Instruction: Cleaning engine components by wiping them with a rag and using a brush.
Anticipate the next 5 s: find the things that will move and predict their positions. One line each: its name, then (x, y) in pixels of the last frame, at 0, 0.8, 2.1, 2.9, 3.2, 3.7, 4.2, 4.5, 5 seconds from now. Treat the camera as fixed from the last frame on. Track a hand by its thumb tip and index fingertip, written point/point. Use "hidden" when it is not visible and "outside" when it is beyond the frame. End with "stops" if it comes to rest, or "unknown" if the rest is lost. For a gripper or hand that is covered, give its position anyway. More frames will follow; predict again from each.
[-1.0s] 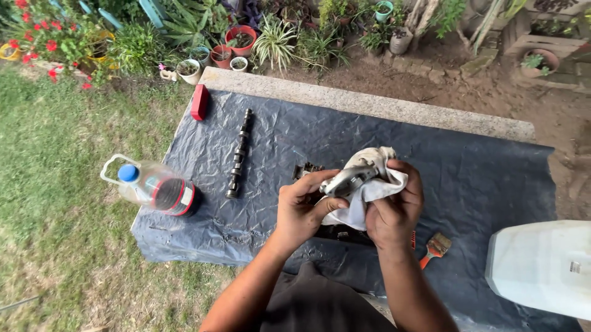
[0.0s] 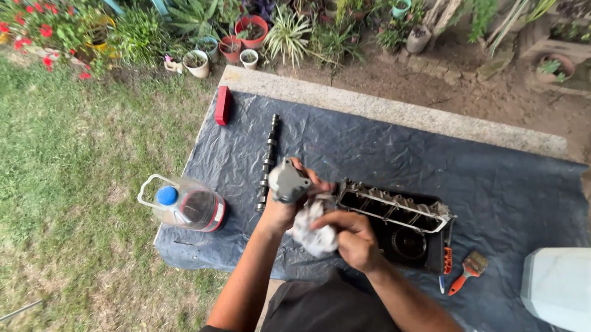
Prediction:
small silver metal cover plate: (287, 182) (329, 175) (395, 235) (380, 244) (357, 239) (345, 225) (291, 197) (289, 172) (294, 149)
stained white rag: (315, 228) (298, 226) stops
small dark wire brush: hidden hidden hidden (393, 252) (386, 252) (379, 250) stops
left hand: (314, 184)/(301, 167) (315, 170)/(323, 162) (390, 245)/(393, 229) (373, 246)/(372, 237) (355, 243)/(352, 235) (342, 231)/(338, 223) (291, 200)/(281, 192) (287, 173)/(283, 165) (282, 144)/(281, 145)
right hand: (333, 244)/(309, 225) (338, 192)/(345, 182) (404, 240)/(403, 228) (398, 255)/(397, 247) (393, 256)/(389, 249) (379, 251)/(377, 245) (374, 246)/(372, 241) (373, 246)/(371, 241) (376, 250)/(376, 246)

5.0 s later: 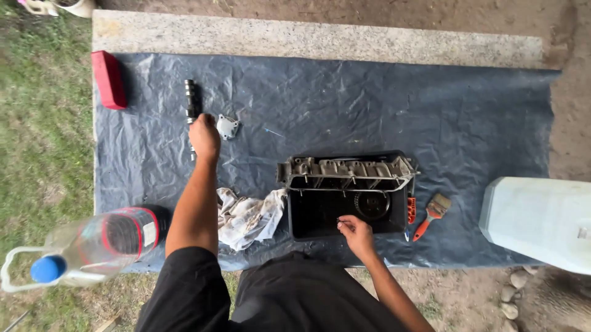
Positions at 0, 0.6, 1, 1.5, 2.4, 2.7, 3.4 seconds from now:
stained white rag: (248, 218) (240, 225) (230, 231) (218, 237) (223, 253) stops
small dark wire brush: (341, 222) (346, 222) (355, 227) (360, 221) (352, 226) hidden hidden
left hand: (211, 120)/(210, 121) (244, 248)/(233, 242) (225, 255)/(229, 236) (241, 239)/(228, 224) (317, 235)/(316, 234) (334, 226)/(351, 217) (379, 260)/(382, 217)
right hand: (340, 224)/(340, 219) (354, 224)/(350, 219) (372, 233)/(369, 228) (388, 222)/(388, 217) (359, 215)/(361, 211) (373, 228)/(361, 220) (340, 289)/(337, 255)

